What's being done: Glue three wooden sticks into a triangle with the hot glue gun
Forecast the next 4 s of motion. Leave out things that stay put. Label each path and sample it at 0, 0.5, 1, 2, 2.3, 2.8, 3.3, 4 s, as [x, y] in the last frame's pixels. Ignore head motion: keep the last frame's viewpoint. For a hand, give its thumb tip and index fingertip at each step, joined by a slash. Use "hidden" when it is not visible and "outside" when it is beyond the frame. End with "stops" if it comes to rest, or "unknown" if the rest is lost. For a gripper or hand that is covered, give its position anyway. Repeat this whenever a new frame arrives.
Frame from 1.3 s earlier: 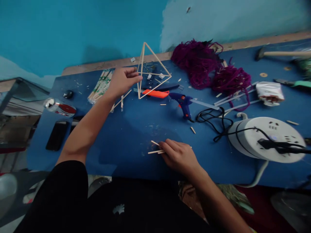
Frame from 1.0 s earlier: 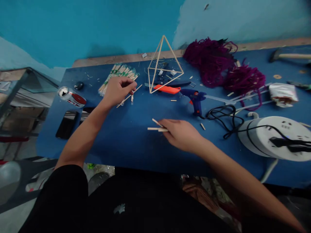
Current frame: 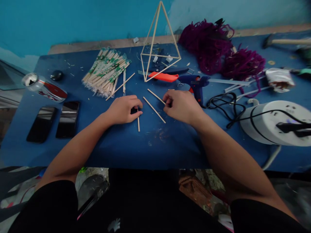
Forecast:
wooden stick: [138, 119] [131, 112] [131, 111] [132, 108] [132, 108] [133, 108] [141, 108] [142, 111]
wooden stick: [158, 98] [164, 99] [145, 130] [149, 123] stops
left hand: [140, 112]/[140, 109] [139, 105]/[140, 106] [141, 99]/[140, 101] [131, 138]/[134, 131] [148, 141]/[152, 131] [123, 127]/[125, 119] [133, 126]/[136, 122] [129, 126]/[132, 120]
right hand: [169, 107]/[164, 102] [172, 107]/[173, 106] [164, 129]/[162, 131] [208, 106]/[217, 122] [194, 99]/[206, 92] [167, 127]/[167, 114] [169, 124]/[166, 120] [168, 123]/[164, 123]

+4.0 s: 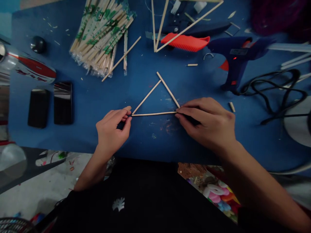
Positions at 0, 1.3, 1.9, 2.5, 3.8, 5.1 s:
wooden stick: [146, 98] [148, 94] [138, 90] [145, 91] stops
left hand: [129, 116]/[133, 109] [131, 115]/[140, 109] [132, 114]/[141, 108] [133, 114]/[142, 108] [131, 112]/[132, 105] [131, 111]/[133, 105]
right hand: [179, 114]/[174, 113] [180, 113]/[174, 113] [179, 114]/[173, 115] [180, 115]/[174, 116] [185, 113]/[179, 112] [185, 111]/[180, 111]

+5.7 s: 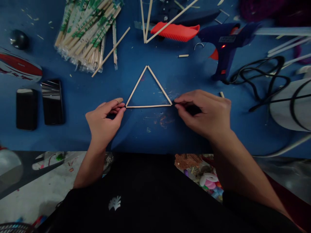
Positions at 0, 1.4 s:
left hand: [123, 107]/[122, 98] [173, 135]/[174, 97]

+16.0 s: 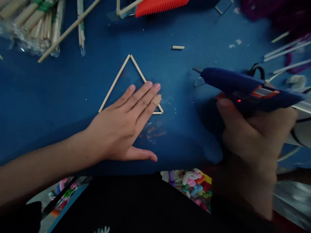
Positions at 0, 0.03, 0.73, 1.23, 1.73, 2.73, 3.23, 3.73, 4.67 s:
left hand: [157, 158]/[165, 96] [157, 158]/[165, 96] [157, 153]/[163, 97] [157, 154]/[161, 97] [157, 149]/[163, 98] [160, 148]/[165, 96] unknown

